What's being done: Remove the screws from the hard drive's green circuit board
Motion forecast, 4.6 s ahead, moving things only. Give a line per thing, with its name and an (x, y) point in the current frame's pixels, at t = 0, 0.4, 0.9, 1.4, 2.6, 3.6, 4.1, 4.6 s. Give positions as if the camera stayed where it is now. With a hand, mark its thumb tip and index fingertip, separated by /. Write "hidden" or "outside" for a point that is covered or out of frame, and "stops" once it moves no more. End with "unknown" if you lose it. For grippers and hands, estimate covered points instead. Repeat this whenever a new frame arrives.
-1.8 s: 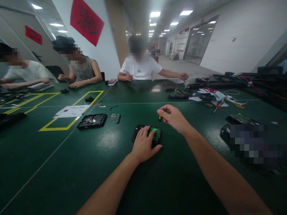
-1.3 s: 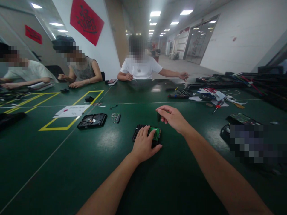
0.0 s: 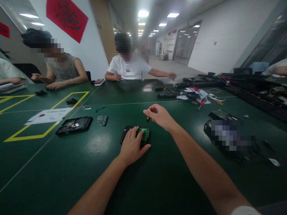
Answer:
left hand: (149, 144)/(145, 130) (149, 144)/(144, 130) (149, 143)/(144, 130) (145, 144)/(143, 128) (145, 137)/(142, 130) (146, 140)/(144, 132) stops
right hand: (144, 110)/(148, 111) (146, 110)/(143, 110) (142, 112)/(147, 110) (143, 113)/(148, 112) (142, 113)/(145, 113) stops

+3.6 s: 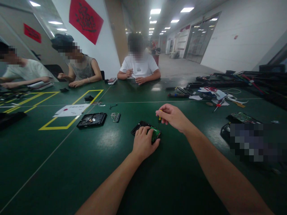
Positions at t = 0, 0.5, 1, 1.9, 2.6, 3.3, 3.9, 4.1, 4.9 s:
right hand: (155, 112)/(159, 113) (156, 113)/(157, 114) (156, 112)/(158, 112) (153, 118)/(159, 113) (157, 113)/(154, 113) (158, 112)/(155, 112) (156, 115)/(157, 113) (155, 113)/(157, 113) (157, 112)/(159, 112)

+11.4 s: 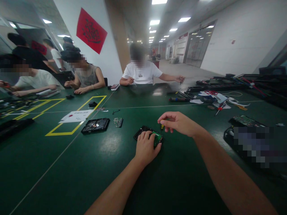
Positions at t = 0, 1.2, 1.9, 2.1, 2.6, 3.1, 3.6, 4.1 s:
right hand: (160, 123)/(159, 123) (161, 120)/(157, 121) (159, 120)/(161, 118) (162, 117)/(158, 117) (161, 117)/(160, 118) (162, 118)/(159, 118) (160, 118)/(158, 118) (160, 118)/(160, 119)

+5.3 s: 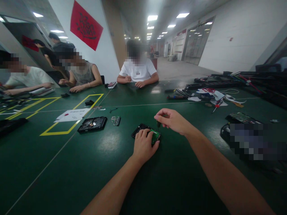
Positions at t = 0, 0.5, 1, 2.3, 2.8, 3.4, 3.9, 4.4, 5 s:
right hand: (155, 117)/(157, 119) (157, 116)/(155, 117) (158, 115)/(158, 116) (157, 115)/(157, 117) (159, 115)/(155, 116) (158, 116)/(156, 116) (157, 116)/(158, 116) (156, 115)/(155, 116) (161, 115)/(154, 112)

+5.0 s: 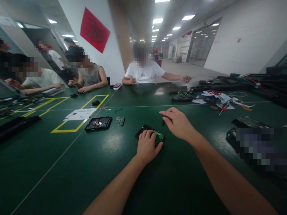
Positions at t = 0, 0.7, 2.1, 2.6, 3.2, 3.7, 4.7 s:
left hand: (161, 142)/(158, 134) (162, 142)/(158, 134) (152, 134)/(153, 134) stops
right hand: (165, 117)/(158, 113) (163, 119)/(167, 118) (160, 118)/(160, 119) (159, 120)/(159, 119) (159, 120)/(159, 119) (159, 121)/(157, 120) (162, 122)/(159, 118)

